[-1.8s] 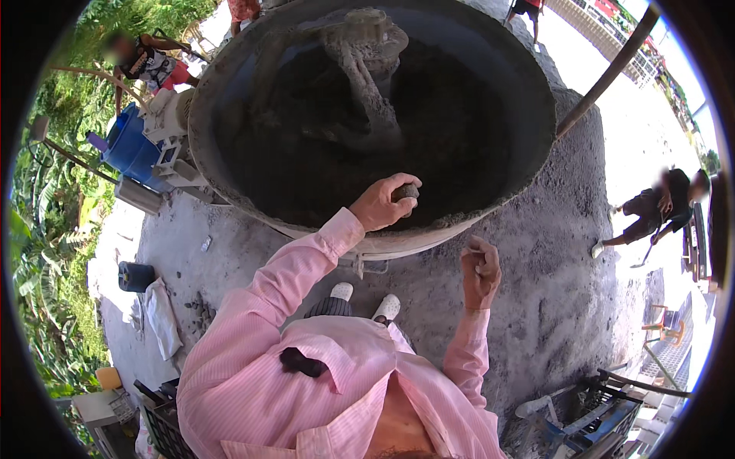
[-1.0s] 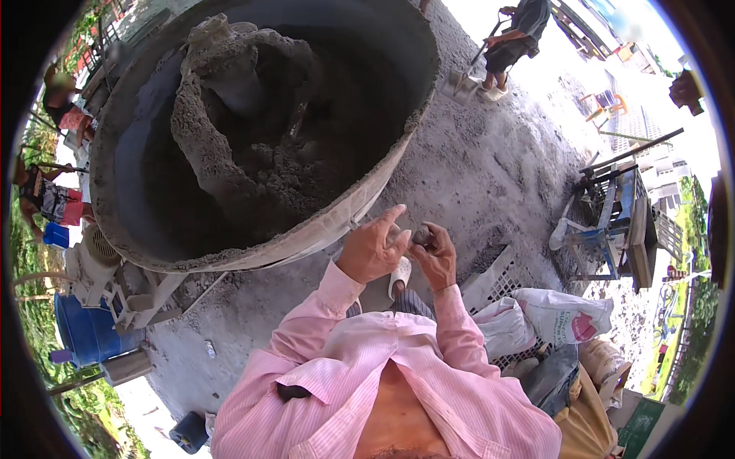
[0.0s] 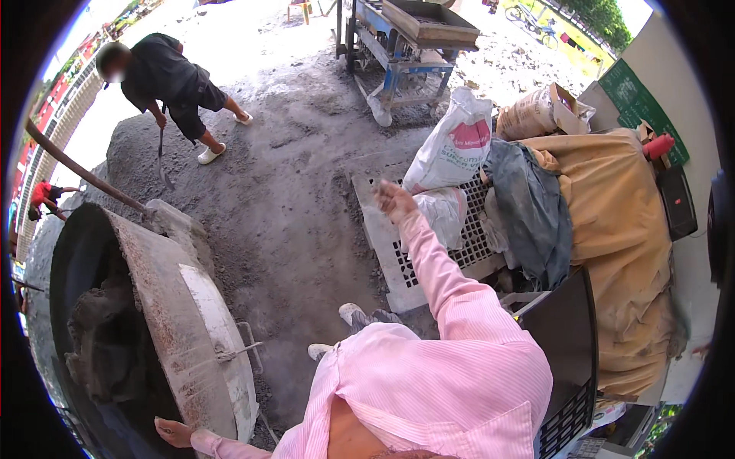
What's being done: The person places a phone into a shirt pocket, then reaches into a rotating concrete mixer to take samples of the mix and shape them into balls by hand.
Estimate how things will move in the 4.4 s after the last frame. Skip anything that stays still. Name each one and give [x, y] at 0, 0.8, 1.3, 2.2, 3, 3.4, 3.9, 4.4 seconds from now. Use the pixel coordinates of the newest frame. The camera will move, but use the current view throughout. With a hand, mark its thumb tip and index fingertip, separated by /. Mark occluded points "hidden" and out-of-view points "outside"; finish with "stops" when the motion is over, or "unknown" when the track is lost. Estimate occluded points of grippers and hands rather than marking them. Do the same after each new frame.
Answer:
left hand: [155, 419]/[155, 418] [166, 415]/[173, 417] [170, 397]/[181, 402] [176, 395]/[181, 398] [177, 458]/[175, 457] outside outside [177, 281]/[193, 258]
right hand: [384, 180]/[383, 183] [320, 305]/[328, 306] [345, 284]/[352, 281] [288, 305]/[289, 302] [151, 296]/[156, 288] [129, 352]/[133, 345] [141, 347]/[133, 350] [276, 240]/[285, 243]

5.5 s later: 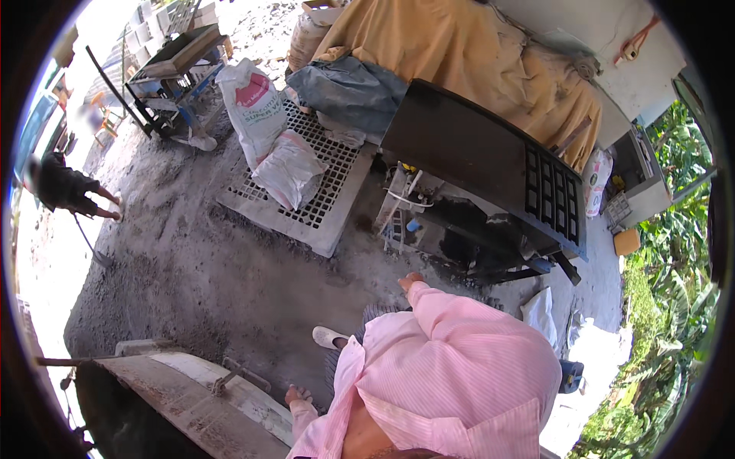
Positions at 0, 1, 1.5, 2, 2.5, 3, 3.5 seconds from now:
left hand: [295, 388]/[298, 389] [458, 387]/[456, 384] [474, 394]/[472, 391] [484, 386]/[481, 387] [492, 402]/[488, 399] [504, 393]/[500, 393] [500, 436]/[500, 435]
right hand: [396, 283]/[402, 282] [335, 332]/[335, 327] [363, 378]/[365, 373] [376, 411]/[376, 405] [395, 444]/[391, 439] [422, 449]/[416, 446] [419, 421]/[415, 421]

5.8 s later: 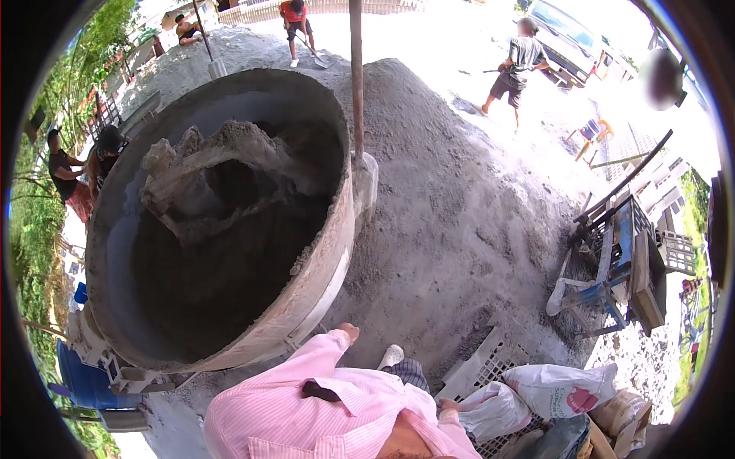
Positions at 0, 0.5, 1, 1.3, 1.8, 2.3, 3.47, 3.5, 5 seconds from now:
left hand: [359, 328]/[357, 335] [380, 287]/[381, 293] [406, 237]/[405, 241] [402, 223]/[403, 224] [379, 274]/[380, 274] [342, 278]/[325, 300] [321, 225]/[307, 239] [321, 223]/[306, 237] [313, 217]/[301, 224]
right hand: [435, 405]/[436, 404] [476, 296]/[475, 298] [493, 243]/[493, 248] [482, 197]/[482, 202] [452, 150]/[453, 154] [387, 98]/[383, 104] [353, 53]/[353, 58] stops

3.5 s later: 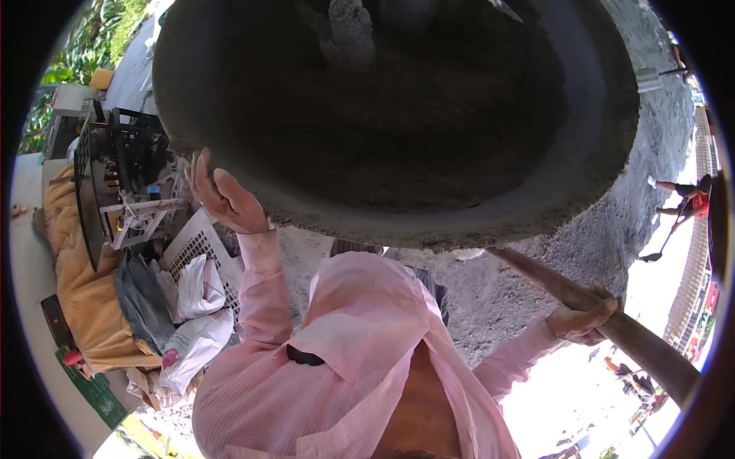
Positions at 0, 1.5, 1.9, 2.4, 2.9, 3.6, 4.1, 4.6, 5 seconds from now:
oval gray concrete lump: hidden hidden hidden hidden hidden hidden hidden [427, 155] [388, 176]
left hand: [219, 171]/[210, 151] [227, 160]/[228, 143] [233, 152]/[232, 136] [263, 154]/[263, 141] [355, 106]/[361, 93] [489, 109]/[495, 89] [496, 155]/[500, 145] [428, 162]/[430, 155] [390, 182]/[396, 159]
right hand: [616, 301]/[611, 291] [614, 297]/[614, 289] [612, 295]/[612, 288] [613, 295]/[609, 289] [613, 289]/[611, 293] [601, 325]/[595, 317] [598, 322]/[602, 317] [599, 286]/[608, 295] [421, 237]/[465, 200]

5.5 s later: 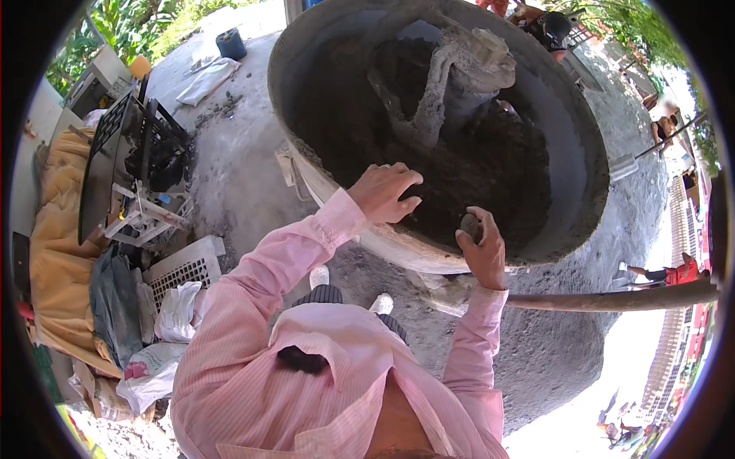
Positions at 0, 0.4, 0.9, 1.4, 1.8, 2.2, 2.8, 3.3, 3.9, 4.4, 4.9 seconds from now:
oval gray concrete lump: [471, 226] [462, 223] [349, 140] [265, 74] [244, 47] [293, 21] [322, 46] [321, 53] [319, 39] [316, 36] [261, 101]
left hand: [413, 200]/[418, 178] [284, 155]/[286, 146] [322, 153]/[322, 110] [268, 82]/[274, 59] [249, 50]/[255, 41] [293, 25]/[305, 15] [317, 46]/[333, 46] [315, 52]/[332, 53] [314, 39]/[330, 38] [310, 36]/[324, 36] [255, 101]/[269, 104]
right hand: [468, 232]/[480, 206] [460, 219]/[473, 204] [345, 139]/[358, 121] [319, 85]/[327, 92] [353, 98]/[363, 107] [382, 136]/[392, 141] [338, 219]/[344, 226] [334, 146]/[339, 153] [315, 84]/[321, 86] [310, 71]/[316, 77] [270, 120]/[273, 110]

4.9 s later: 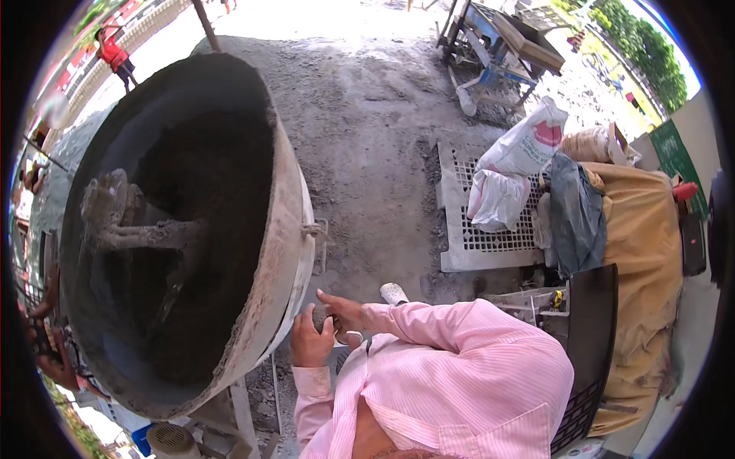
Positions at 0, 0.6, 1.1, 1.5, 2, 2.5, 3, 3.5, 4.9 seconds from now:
left hand: [329, 323]/[310, 307] [417, 246]/[414, 244] [304, 348]/[305, 348] [300, 410]/[301, 408] [221, 458]/[220, 453] [136, 400]/[131, 389] [172, 372]/[167, 369] [165, 381]/[163, 379] [159, 384]/[161, 378]
right hand: [318, 292]/[315, 319] [594, 134]/[589, 133] [431, 235]/[431, 240] [328, 269]/[326, 269] [345, 257]/[352, 264] [366, 185]/[365, 192] [232, 194]/[234, 193] [221, 242]/[218, 234] [219, 240]/[222, 237]

